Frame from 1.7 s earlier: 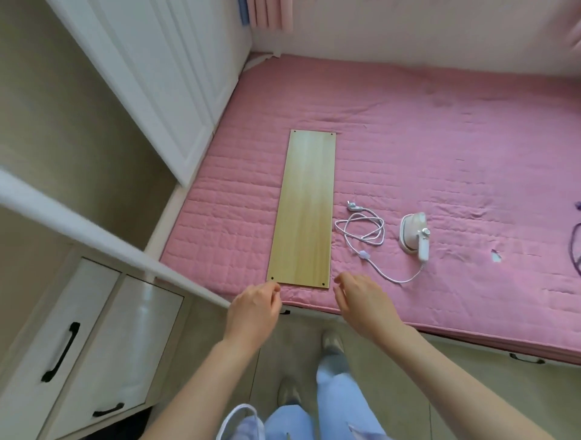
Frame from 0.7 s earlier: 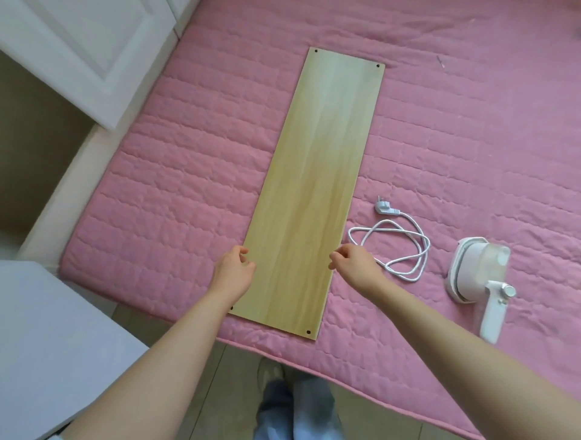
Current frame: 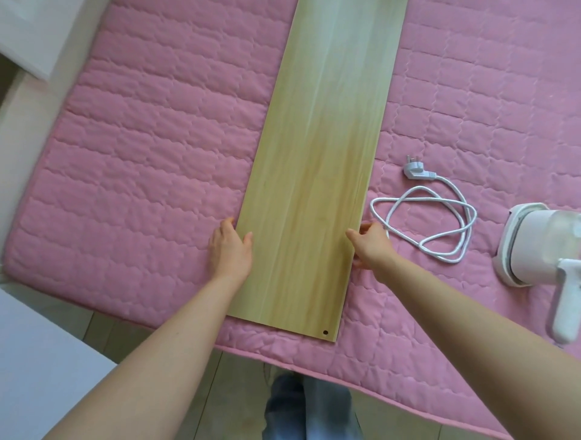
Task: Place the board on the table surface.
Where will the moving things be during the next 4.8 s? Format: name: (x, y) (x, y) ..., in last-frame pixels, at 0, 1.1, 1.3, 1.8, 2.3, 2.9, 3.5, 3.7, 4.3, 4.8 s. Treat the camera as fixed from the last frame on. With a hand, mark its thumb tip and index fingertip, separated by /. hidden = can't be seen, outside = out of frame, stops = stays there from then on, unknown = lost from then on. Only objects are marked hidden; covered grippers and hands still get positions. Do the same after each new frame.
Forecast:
light wooden board: (319, 136) (314, 205) (313, 203) (312, 212) (296, 277) (294, 293) (319, 291) (332, 296) (347, 333) outside
left hand: (246, 232)/(230, 221) (231, 305)/(230, 298) (247, 258)/(246, 245) (262, 243)/(251, 224) (247, 301)/(235, 283) (257, 319)/(242, 308) (286, 331)/(283, 316) (310, 345)/(301, 325) (347, 401)/(337, 380) outside
right hand: (347, 230)/(352, 235) (358, 318)/(361, 327) (355, 275)/(353, 277) (352, 257)/(366, 246) (342, 320)/(354, 309) (334, 294)/(324, 265) (327, 272)/(294, 257) (334, 279)/(315, 270) (388, 283)/(371, 301) outside

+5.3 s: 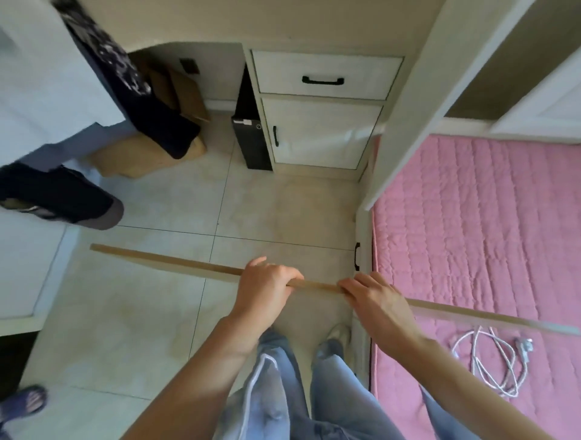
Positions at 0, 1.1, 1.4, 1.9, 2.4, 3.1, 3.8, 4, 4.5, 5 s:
light wooden board: (322, 288) (165, 181) (160, 112) (184, 15) outside outside outside outside outside outside
left hand: (294, 285)/(303, 278) (127, 166)/(137, 161) (123, 92)/(132, 88) outside outside outside outside outside outside outside
right hand: (347, 297)/(340, 287) (173, 160)/(172, 160) (165, 81)/(164, 83) outside outside outside outside outside outside outside

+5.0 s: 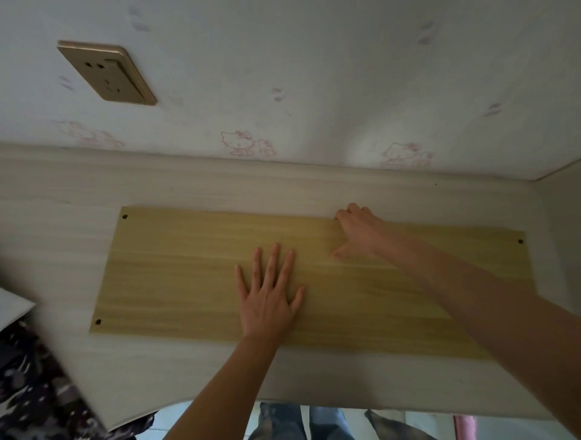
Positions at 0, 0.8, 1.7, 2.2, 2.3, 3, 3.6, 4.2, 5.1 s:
light wooden board: (320, 279) (316, 275) (319, 277) (329, 272) (343, 273) stops
left hand: (302, 286)/(287, 251) (295, 279)/(283, 247) (280, 294)/(270, 260) (292, 291)/(281, 256) (297, 289)/(286, 255) (297, 290)/(288, 257) (288, 304)/(285, 268) (315, 363)/(316, 341) outside
right hand: (329, 257)/(339, 220) (341, 276)/(346, 252) (386, 303)/(400, 267) (395, 301)/(411, 263) (398, 299)/(413, 263) (404, 300)/(418, 266) (413, 303)/(429, 274) (412, 430)/(427, 401) outside

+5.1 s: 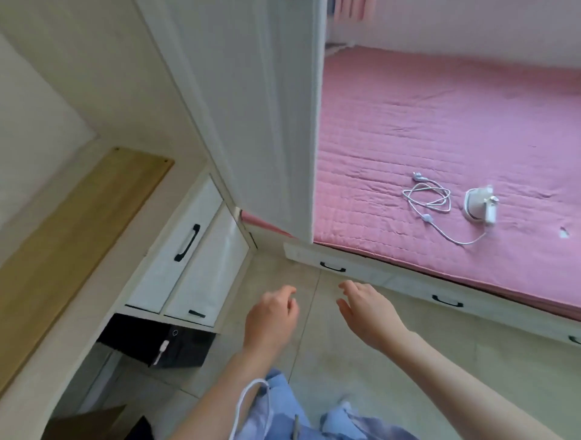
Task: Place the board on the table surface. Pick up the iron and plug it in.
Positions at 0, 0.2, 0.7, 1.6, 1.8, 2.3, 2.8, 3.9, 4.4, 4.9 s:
left hand: (292, 296)/(296, 285) (356, 312)/(358, 302) (437, 294)/(437, 286) (476, 190)/(473, 189) (482, 186)/(478, 187) (461, 195)/(460, 197) (427, 202)/(423, 205) (424, 202)/(418, 206) (422, 201)/(422, 199) (429, 201)/(430, 202)
right hand: (339, 297)/(342, 287) (403, 320)/(405, 312) (492, 322)/(491, 313) (542, 210)/(540, 210) (549, 197)/(545, 199) (518, 187)/(517, 190) (473, 196)/(472, 200) (445, 201)/(448, 195) (452, 205)/(449, 195) (455, 211)/(455, 200)

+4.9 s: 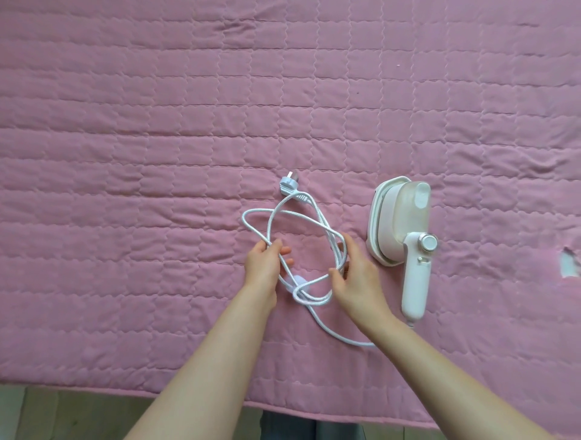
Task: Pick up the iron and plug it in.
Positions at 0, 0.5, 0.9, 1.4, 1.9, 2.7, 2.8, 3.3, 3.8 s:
small white handheld iron: (409, 232) (409, 232) (409, 232) (409, 231) (412, 228) (441, 245) (445, 247) (459, 249) (448, 252)
white power cord with plug: (296, 243) (298, 254) (295, 259) (301, 261) (303, 262) (357, 238) (358, 238) (362, 243) (358, 249)
white iron base plate: (376, 222) (376, 222) (376, 222) (376, 222) (376, 222) (376, 222) (389, 219) (396, 225) (385, 238)
left hand: (282, 244)/(285, 245) (322, 240)/(304, 236) (304, 236)/(301, 238) (310, 243)/(306, 243) (313, 247)/(308, 248) (371, 241)/(358, 226) (375, 237)/(354, 226) (382, 247)/(377, 238) (376, 247)/(373, 243)
right hand: (334, 270)/(337, 232) (328, 304)/(303, 269) (345, 298)/(340, 275) (413, 266)/(435, 265) (397, 253)/(405, 269) (443, 281)/(451, 296) (448, 282)/(455, 299) (466, 289)/(475, 304) (457, 299)/(471, 317)

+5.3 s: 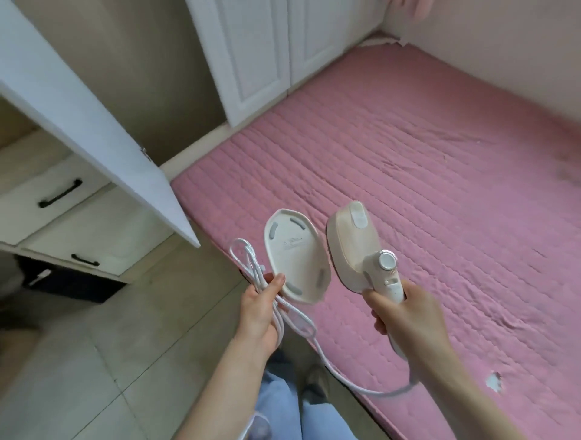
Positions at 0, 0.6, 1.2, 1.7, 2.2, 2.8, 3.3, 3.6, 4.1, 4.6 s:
small white handheld iron: (365, 256) (164, 310) outside outside outside outside outside outside outside outside
white power cord with plug: (264, 289) (68, 438) outside outside outside outside outside outside outside outside
white iron base plate: (297, 255) (135, 341) outside outside outside outside outside outside outside outside
left hand: (286, 277)/(281, 274) (79, 406)/(90, 397) outside outside outside outside outside outside outside outside
right hand: (368, 296)/(374, 304) (186, 350)/(200, 358) outside outside outside outside outside outside outside outside

